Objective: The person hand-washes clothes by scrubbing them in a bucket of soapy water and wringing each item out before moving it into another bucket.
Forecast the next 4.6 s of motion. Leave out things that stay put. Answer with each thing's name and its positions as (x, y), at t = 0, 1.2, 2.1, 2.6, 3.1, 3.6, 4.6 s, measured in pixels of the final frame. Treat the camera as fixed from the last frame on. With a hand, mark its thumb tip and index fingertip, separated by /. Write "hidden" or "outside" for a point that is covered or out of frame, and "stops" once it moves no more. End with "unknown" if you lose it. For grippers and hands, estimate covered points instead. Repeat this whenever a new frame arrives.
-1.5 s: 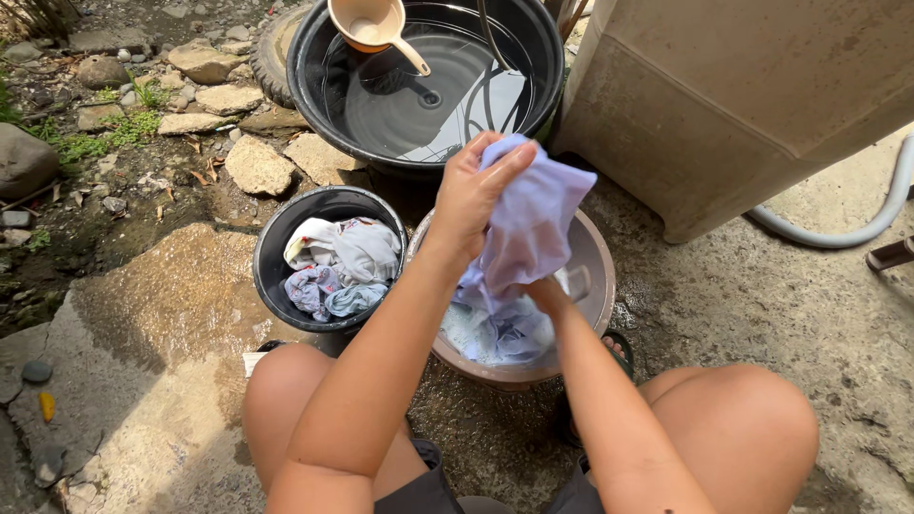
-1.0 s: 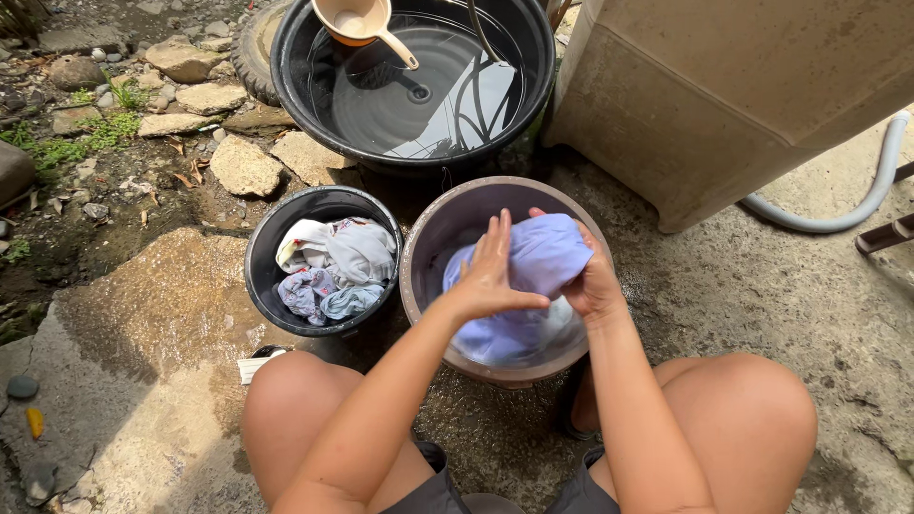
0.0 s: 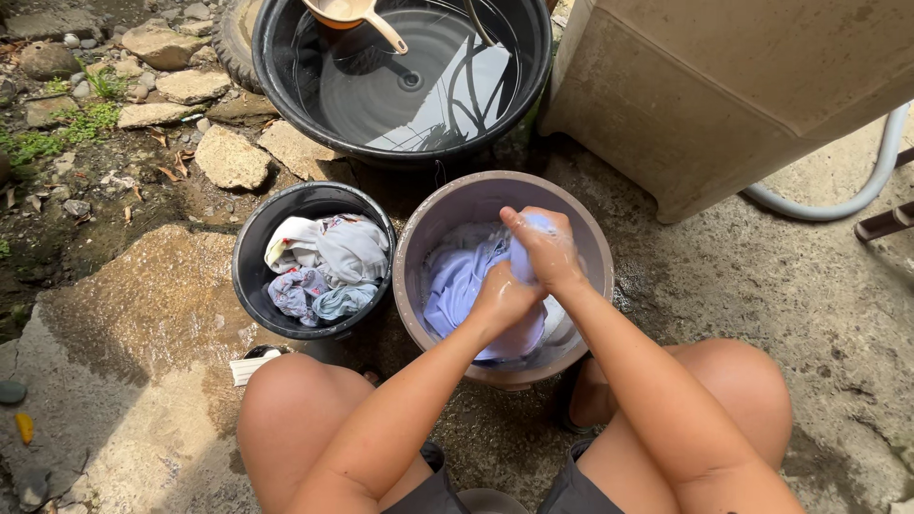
lavender garment: (488, 290) (508, 214) (560, 230) (532, 253) (538, 233) (530, 245) (315, 247)
left hand: (550, 282)/(544, 277) (488, 242)/(514, 240) (473, 216)/(519, 229) (491, 218)/(501, 221) (474, 218)/(496, 220) (516, 256)/(510, 253) (342, 279)/(299, 258)
right hand: (506, 215)/(519, 240) (512, 250)/(508, 257) (565, 208)/(545, 199) (567, 210)/(518, 195) (534, 224)/(517, 217) (513, 229)/(501, 236) (420, 220)/(424, 229)

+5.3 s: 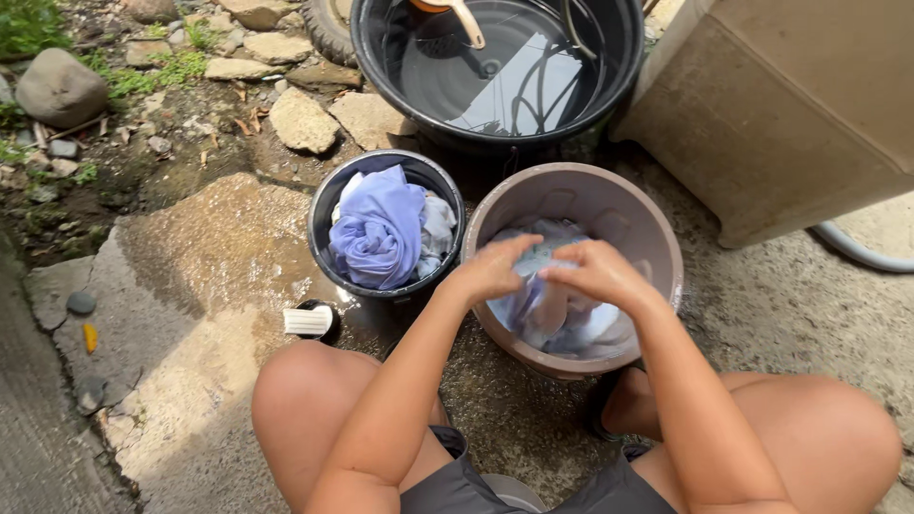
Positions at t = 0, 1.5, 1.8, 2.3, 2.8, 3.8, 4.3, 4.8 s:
pale periwinkle garment: (554, 297) (558, 288) (605, 231) (569, 272) (602, 245) (589, 287) (560, 217) (703, 170)
left hand: (514, 263)/(532, 238) (574, 273)/(554, 256) (730, 147)/(691, 175) (538, 278)/(529, 240) (634, 275)/(591, 170) (618, 279)/(615, 262) (610, 217)/(606, 213) (579, 305)/(575, 291)
right hand: (547, 275)/(551, 273) (580, 300)/(588, 246) (530, 312)/(560, 261) (598, 304)/(604, 286) (627, 232)/(623, 202) (624, 211)/(607, 232) (558, 260)/(568, 223) (649, 214)/(651, 205)

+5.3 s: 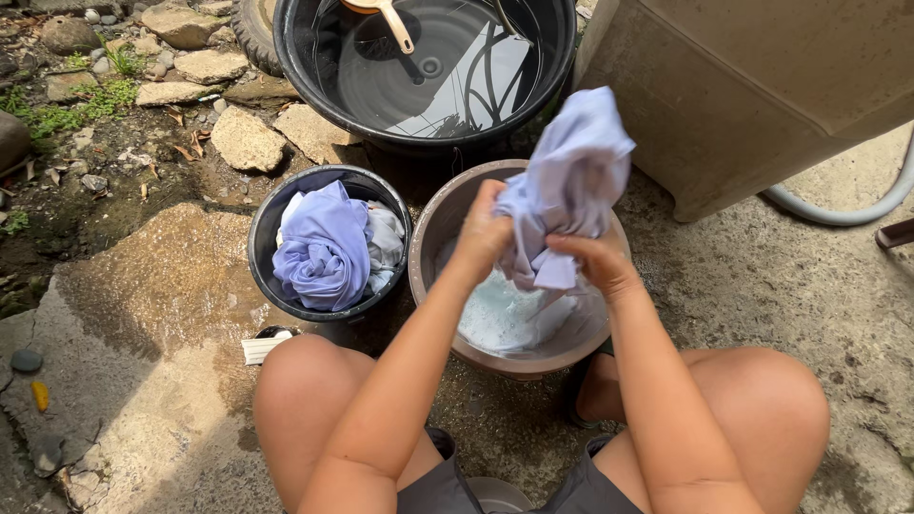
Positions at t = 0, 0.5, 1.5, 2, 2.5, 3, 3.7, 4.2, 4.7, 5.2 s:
pale periwinkle garment: (568, 186) (565, 184) (493, 177) (504, 205) (380, 174) (323, 236) (319, 243) stops
pale lilac garment with green print: hidden hidden hidden hidden hidden hidden (512, 256) (543, 226) (560, 232) (535, 251)
left hand: (522, 207)/(519, 189) (567, 252)/(521, 177) (535, 228)/(516, 197) (549, 245)/(528, 220) (451, 206)/(429, 184) (351, 271)/(292, 226) (441, 228)/(439, 198) (530, 262)/(512, 235) (547, 244)/(548, 201) (493, 219)/(527, 232)
right hand: (549, 245)/(550, 207) (545, 223)/(544, 197) (517, 256)/(536, 186) (547, 216)/(518, 216) (464, 187)/(441, 187) (426, 203)/(417, 199) (489, 316)/(497, 310) (584, 205)/(580, 197) (585, 233)/(549, 219) (548, 224)/(552, 221)

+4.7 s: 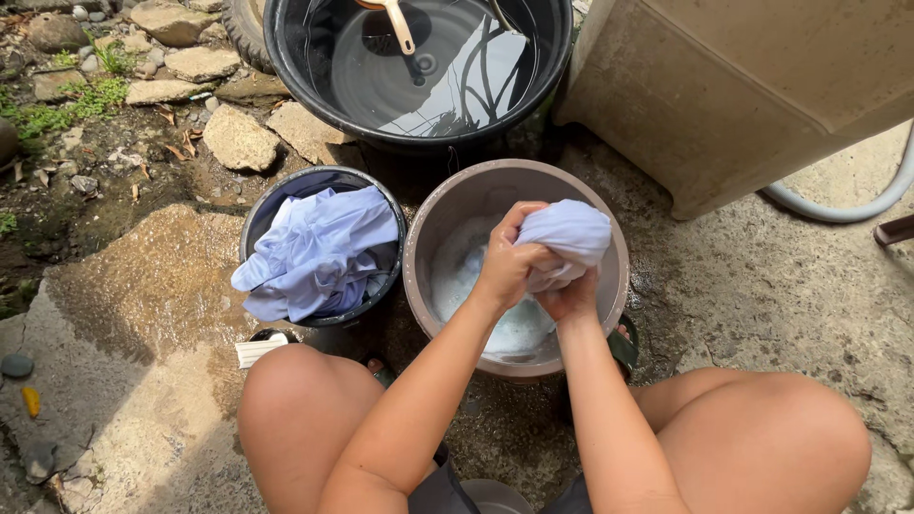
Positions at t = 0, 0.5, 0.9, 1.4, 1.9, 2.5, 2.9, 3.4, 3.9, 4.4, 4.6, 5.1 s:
pale lilac garment with green print: (563, 240) (537, 259) (533, 271) (548, 298) (331, 216) (364, 234) stops
white garment with dark print: hidden hidden hidden hidden hidden hidden (532, 296) (538, 288) (532, 250) (510, 278) (501, 289) (508, 235)
left hand: (550, 254)/(550, 210) (494, 228)/(529, 239) (516, 243)/(515, 244) (552, 298)/(552, 284) (325, 226)/(317, 217) (391, 275)/(386, 272) (446, 239)/(446, 234) (510, 314)/(509, 248) (497, 198)/(499, 196) (515, 316)/(518, 296) (502, 325)/(507, 317) (551, 152)/(569, 157)
right hand: (588, 239)/(551, 224) (551, 233)/(555, 229) (571, 243)/(559, 244) (531, 258)/(522, 264) (416, 202)/(411, 202) (509, 239)/(510, 213) (517, 336)/(514, 330) (553, 267)/(549, 264) (594, 233)/(593, 225) (580, 234)/(580, 220) (579, 236)/(578, 223) (496, 306)/(511, 242)

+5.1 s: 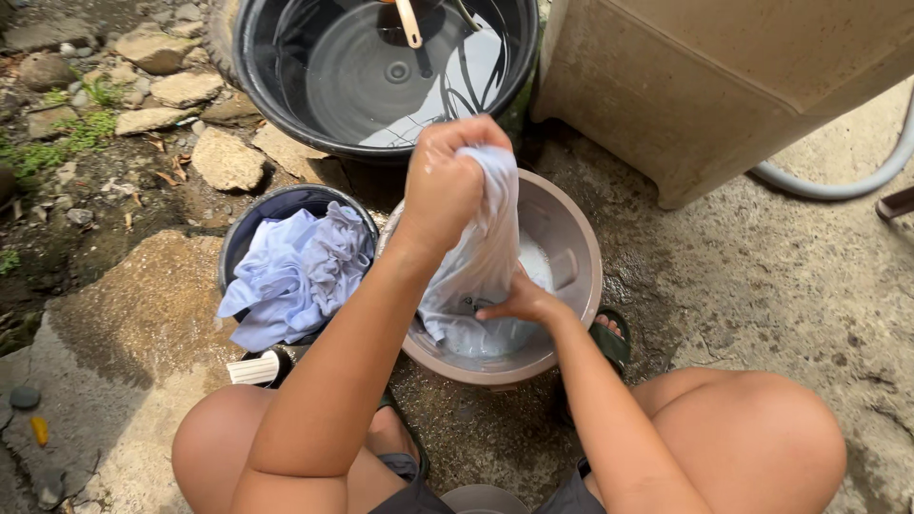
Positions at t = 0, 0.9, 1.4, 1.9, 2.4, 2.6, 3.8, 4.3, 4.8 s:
white garment with dark print: (476, 250) (534, 236) (507, 233) (500, 257) (502, 266) (507, 282) (274, 254) stops
small light blue cloth: hidden hidden hidden hidden hidden hidden hidden (467, 310) (495, 235)
left hand: (492, 170)/(509, 174) (476, 239)/(471, 235) (468, 236)/(466, 216) (452, 228)/(483, 229) (474, 234)/(477, 227) (505, 255)/(503, 243) (339, 253)/(311, 214) (412, 231)/(415, 213) (455, 221)/(475, 226)
right hand: (479, 317)/(491, 252) (611, 228)/(592, 195) (573, 244)/(520, 221) (545, 239)/(531, 215) (530, 227)/(511, 224) (524, 238)/(505, 239) (498, 229)/(504, 214) (470, 324)/(478, 315) (497, 245)/(487, 229)

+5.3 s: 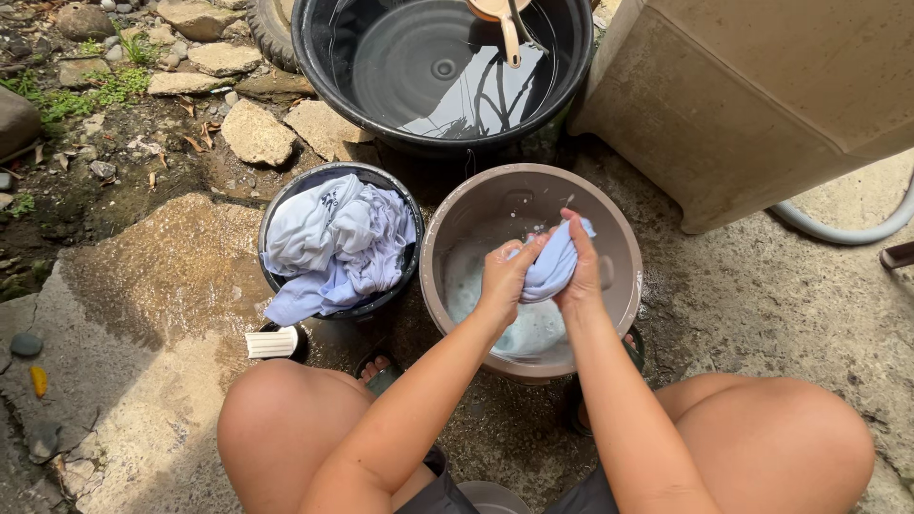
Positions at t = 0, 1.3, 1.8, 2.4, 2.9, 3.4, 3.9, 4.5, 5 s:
white garment with dark print: (320, 226) (320, 226) (320, 226) (320, 226) (320, 226) (320, 226) (320, 226) (320, 226) (297, 222)
small light blue cloth: (550, 263) (325, 193) (325, 197) (325, 197) (325, 197) (325, 197) (325, 197) (325, 197) (324, 189)
black scoop with white scrub brush: (276, 344) (276, 344) (276, 344) (276, 344) (276, 344) (264, 337) (232, 350) (164, 433) (164, 433)
small black bucket: (341, 244) (341, 244) (341, 244) (341, 244) (341, 244) (341, 244) (341, 244) (341, 244) (332, 225)
left hand: (538, 241)/(531, 254) (372, 239)/(333, 191) (468, 250)/(456, 202) (449, 241)/(457, 201) (400, 238)/(412, 219) (262, 343)/(243, 336) (280, 376)/(282, 368) (286, 381)/(279, 398) (313, 263)/(298, 268)
right hand: (583, 220)/(565, 209) (477, 213)/(471, 210) (495, 340)/(492, 330) (488, 316)/(492, 318) (420, 225)/(414, 219) (265, 331)/(249, 326) (238, 356)/(229, 354) (345, 331)/(341, 326) (412, 277)/(428, 252)

